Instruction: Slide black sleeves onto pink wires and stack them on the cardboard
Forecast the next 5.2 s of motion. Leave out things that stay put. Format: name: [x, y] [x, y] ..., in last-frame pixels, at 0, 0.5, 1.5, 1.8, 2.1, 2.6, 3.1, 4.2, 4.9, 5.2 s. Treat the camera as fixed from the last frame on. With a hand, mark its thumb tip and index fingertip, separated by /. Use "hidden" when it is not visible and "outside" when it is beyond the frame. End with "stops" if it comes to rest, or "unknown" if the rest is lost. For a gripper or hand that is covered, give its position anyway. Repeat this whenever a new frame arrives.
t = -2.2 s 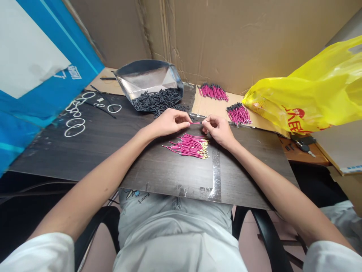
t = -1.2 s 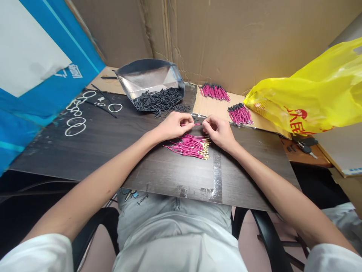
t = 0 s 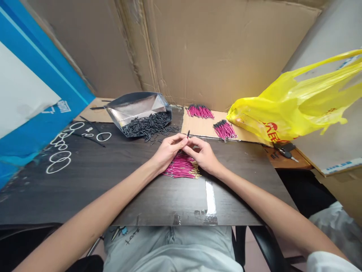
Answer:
pink wire with black sleeve: [187, 138] [183, 135] [206, 111] [204, 114] hidden hidden hidden hidden hidden hidden
left hand: [189, 140]/[189, 142] [185, 137]/[185, 140] [170, 135]/[174, 136] [162, 131]/[168, 132] [148, 129]/[154, 129] [157, 129]/[157, 126] [169, 134]/[168, 136] [180, 143]/[183, 140] [181, 156]/[183, 158] [183, 157]/[184, 158]
right hand: [183, 148]/[183, 149] [183, 146]/[184, 147] [209, 111]/[210, 113] [205, 112]/[207, 110] [200, 122]/[200, 123] [201, 146]/[199, 147] [198, 147]/[197, 149] [198, 149]/[196, 150] [196, 152]/[191, 153] [192, 153]/[190, 153]

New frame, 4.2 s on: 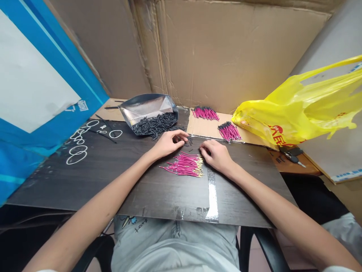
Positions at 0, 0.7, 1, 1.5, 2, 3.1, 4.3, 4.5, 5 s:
pink wires with black sleeves: hidden hidden [191, 155] [190, 150] [188, 147] [190, 148] [191, 151] [192, 148] [192, 147]
left hand: [185, 142]/[188, 139] [185, 154]/[188, 156] [188, 155]/[189, 156] [187, 151]/[185, 153] [187, 149]/[184, 151] [188, 149]/[183, 152] [189, 152]/[188, 155] [190, 150]/[190, 152] [191, 148]/[191, 150]

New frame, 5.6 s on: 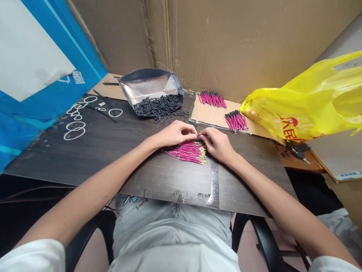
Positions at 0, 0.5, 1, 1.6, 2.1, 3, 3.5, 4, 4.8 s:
pink wires with black sleeves: [197, 137] [191, 125] [194, 132] [197, 140] [197, 140] [198, 135] stops
left hand: [197, 138]/[197, 140] [191, 125]/[190, 129] [194, 141]/[194, 143] [194, 139]/[193, 141] [192, 137]/[191, 140] [195, 136]/[193, 137] [195, 134]/[192, 136] [195, 135]/[193, 136] [197, 137]/[196, 138]
right hand: [203, 137]/[200, 137] [198, 137]/[193, 133] [204, 135]/[202, 137] [205, 134]/[204, 135] [204, 134]/[203, 136] [208, 134]/[206, 136] [208, 135]/[206, 133] [207, 136]/[204, 134] [205, 137]/[203, 136]

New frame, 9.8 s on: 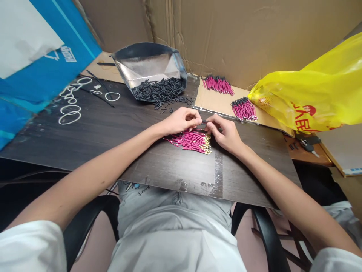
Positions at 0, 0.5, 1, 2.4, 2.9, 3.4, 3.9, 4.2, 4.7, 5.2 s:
pink wires with black sleeves: [203, 122] [203, 120] [204, 121] [205, 123] [203, 123] [203, 122] [200, 122] [197, 121] [196, 119] [199, 121]
right hand: [207, 125]/[206, 127] [206, 126]/[206, 126] [208, 123]/[207, 126] [209, 123]/[206, 122] [208, 123]/[204, 121] [210, 120]/[202, 120] [205, 121]/[199, 121] [202, 123]/[197, 121] [204, 121]/[195, 118] [203, 122]/[199, 119]

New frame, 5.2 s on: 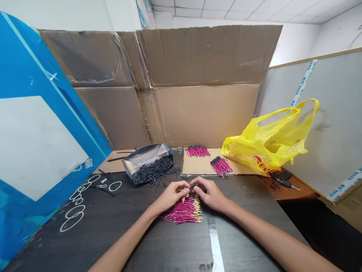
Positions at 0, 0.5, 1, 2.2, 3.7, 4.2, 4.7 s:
pink wires with black sleeves: [191, 190] [192, 188] [191, 183] [187, 181] [186, 183] [187, 184] [188, 186]
short black sleeve: [192, 189] [193, 186] [190, 180] [185, 176] [186, 176] hidden hidden
left hand: [192, 190]/[190, 192] [194, 189]/[192, 193] [192, 184]/[191, 188] [190, 182]/[190, 185] [186, 177]/[185, 181] [187, 178]/[185, 181] [188, 180]/[186, 181]
right hand: [194, 189]/[190, 187] [196, 189]/[195, 187] [194, 189]/[193, 185] [189, 190]/[187, 192] [189, 189]/[190, 192] [191, 188]/[192, 193] [191, 192]/[192, 196]

